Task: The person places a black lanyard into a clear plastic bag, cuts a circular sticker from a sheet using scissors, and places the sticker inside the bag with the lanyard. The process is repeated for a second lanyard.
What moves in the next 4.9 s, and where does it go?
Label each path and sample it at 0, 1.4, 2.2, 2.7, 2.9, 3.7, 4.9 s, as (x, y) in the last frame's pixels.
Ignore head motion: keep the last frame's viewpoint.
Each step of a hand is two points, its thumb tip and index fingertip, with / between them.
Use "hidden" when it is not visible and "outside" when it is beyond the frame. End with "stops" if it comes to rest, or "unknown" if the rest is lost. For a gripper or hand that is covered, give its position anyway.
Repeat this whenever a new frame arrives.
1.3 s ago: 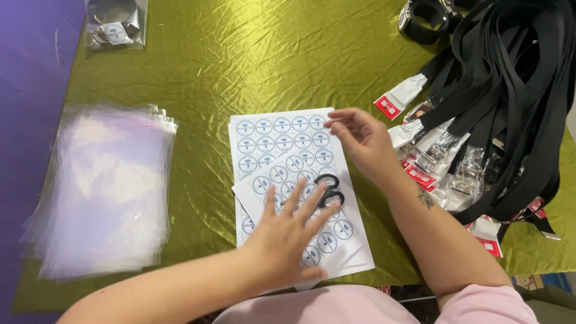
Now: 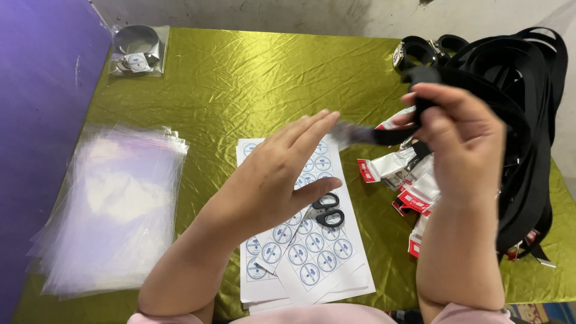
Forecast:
black strap (lanyard/belt) with metal buckle: (416, 112) (335, 155) (343, 67) (325, 85) (310, 118) (320, 145) (327, 160)
left hand: (338, 184)/(335, 116) (297, 153)/(301, 148) (255, 103)/(285, 91) (310, 124)/(314, 99) (313, 130)/(325, 103) (330, 131)/(334, 103) (245, 152)/(260, 128)
right hand: (426, 112)/(420, 91) (335, 167)/(328, 152) (413, 112)/(411, 99) (350, 161)/(346, 162) (338, 166)/(336, 160) (324, 180)/(313, 164) (364, 163)/(375, 174)

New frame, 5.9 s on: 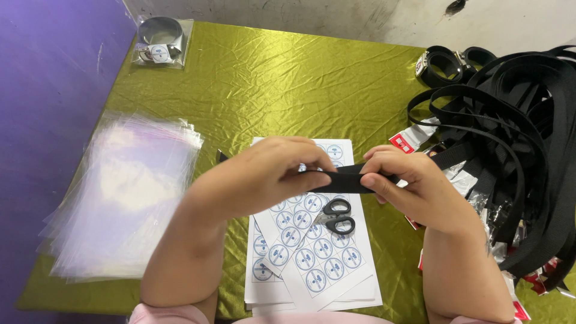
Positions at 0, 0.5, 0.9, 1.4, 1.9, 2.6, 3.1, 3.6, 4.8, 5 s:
black strap (lanyard/belt) with metal buckle: (344, 182) (335, 169) (340, 192) (317, 167) (333, 178) (312, 171) (249, 169) (308, 157) (298, 172) (296, 169)
left hand: (326, 183)/(331, 181) (286, 160)/(286, 161) (329, 192)/(316, 194) (256, 158)/(251, 161) (320, 176)/(309, 175) (268, 163)/(262, 171) (343, 180)/(325, 180) (270, 151)/(265, 154) (292, 182)/(292, 175) (278, 179)/(283, 170)
right hand: (364, 176)/(372, 192) (393, 163)/(400, 176) (356, 184)/(365, 192) (374, 167)/(383, 176) (363, 176)/(372, 181) (375, 171)/(381, 179) (364, 176)/(373, 183) (389, 164)/(390, 170) (367, 163)/(361, 154) (379, 147)/(371, 148)

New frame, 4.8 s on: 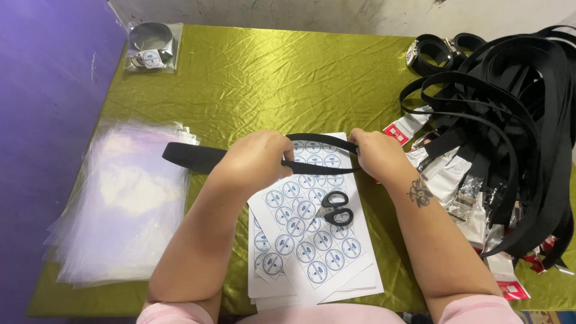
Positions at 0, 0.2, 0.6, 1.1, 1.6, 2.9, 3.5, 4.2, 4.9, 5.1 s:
black strap (lanyard/belt) with metal buckle: (292, 164) (290, 161) (271, 170) (290, 151) (310, 142) (350, 133) (363, 129) (345, 121) (335, 109) (341, 100)
left hand: (286, 172)/(285, 166) (272, 170)/(277, 162) (298, 181)/(309, 176) (303, 161)/(307, 145) (306, 150)/(307, 139) (308, 147)/(309, 129) (335, 150)/(332, 137) (332, 146)/(338, 116) (327, 147)/(321, 109) (337, 138)/(326, 93)
right hand: (360, 151)/(354, 144) (371, 136)/(363, 137) (326, 122)/(347, 121) (333, 149)/(330, 143) (351, 139)/(343, 145) (376, 132)/(371, 122) (379, 136)/(393, 124) (363, 138)/(364, 130) (356, 132)/(358, 121) (360, 125)/(359, 113)

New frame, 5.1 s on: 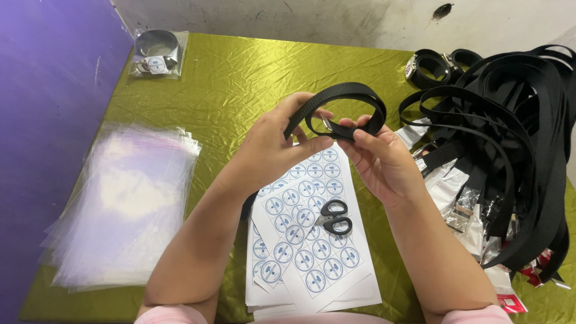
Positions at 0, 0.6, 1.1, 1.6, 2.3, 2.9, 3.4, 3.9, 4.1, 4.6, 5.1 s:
black strap (lanyard/belt) with metal buckle: (340, 110) (338, 133) (328, 134) (320, 136) (341, 124) (335, 140) (320, 136) (328, 123) (337, 114) (314, 138) (313, 150)
left hand: (336, 146)/(325, 103) (332, 132)/(343, 105) (320, 158)/(325, 89) (312, 154)/(317, 127) (316, 146)/(318, 126) (333, 155)/(342, 123) (321, 117)/(321, 96) (313, 105)/(327, 101) (332, 163)/(325, 122) (300, 164)/(304, 148) (270, 126)/(262, 103)
right hand: (358, 134)/(357, 123) (320, 156)/(314, 142) (362, 134)/(353, 115) (344, 148)/(352, 108) (375, 130)/(372, 109) (352, 135)/(353, 125) (331, 149)/(314, 148) (323, 151)/(318, 143) (341, 139)/(334, 135) (325, 152)/(336, 114) (318, 173)/(314, 163)

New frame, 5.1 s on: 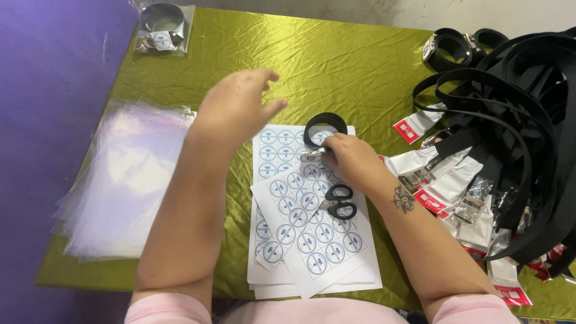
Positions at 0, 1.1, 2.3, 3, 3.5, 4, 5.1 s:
black strap (lanyard/belt) with metal buckle: (325, 133) (322, 130) (329, 133) (335, 142) (338, 142) (328, 154) (339, 147)
clear plastic bag: hidden (136, 172) (246, 137) (251, 130) (256, 129) (287, 114) (296, 118)
left hand: (282, 106)/(274, 82) (171, 145)/(170, 144) (284, 155)/(283, 153) (276, 150)/(279, 141) (280, 158)/(284, 152) (284, 159)/(293, 138) (330, 182)/(347, 163)
right hand: (329, 158)/(325, 147) (323, 158)/(323, 146) (333, 159)/(332, 150) (341, 157)/(348, 154) (347, 160)/(352, 156) (340, 170)/(343, 166) (345, 161)/(361, 131)

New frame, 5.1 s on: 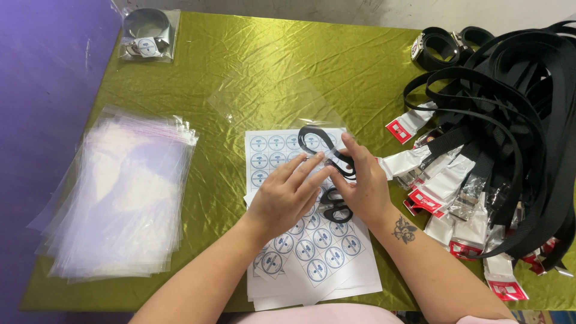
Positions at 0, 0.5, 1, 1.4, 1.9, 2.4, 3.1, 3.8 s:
black strap (lanyard/belt) with metal buckle: (324, 149) (316, 155) (315, 157) (311, 163) (291, 157) (294, 151) (298, 151) (299, 152)
clear plastic bag: (279, 121) (270, 131) (268, 138) (281, 147) (279, 146) (272, 138) (284, 139) (290, 144)
left hand: (316, 186)/(332, 166) (208, 130)/(204, 139) (241, 142)/(271, 129) (278, 161)/(295, 147) (261, 153)/(276, 143) (269, 152)/(282, 136) (299, 169)/(303, 155) (238, 142)/(286, 132)
right hand: (331, 163)/(345, 133) (329, 169)/(326, 161) (330, 172)/(327, 164) (315, 183)/(351, 145) (313, 193)/(328, 181) (312, 183)/(307, 172) (315, 188)/(305, 176) (313, 189)/(304, 180)

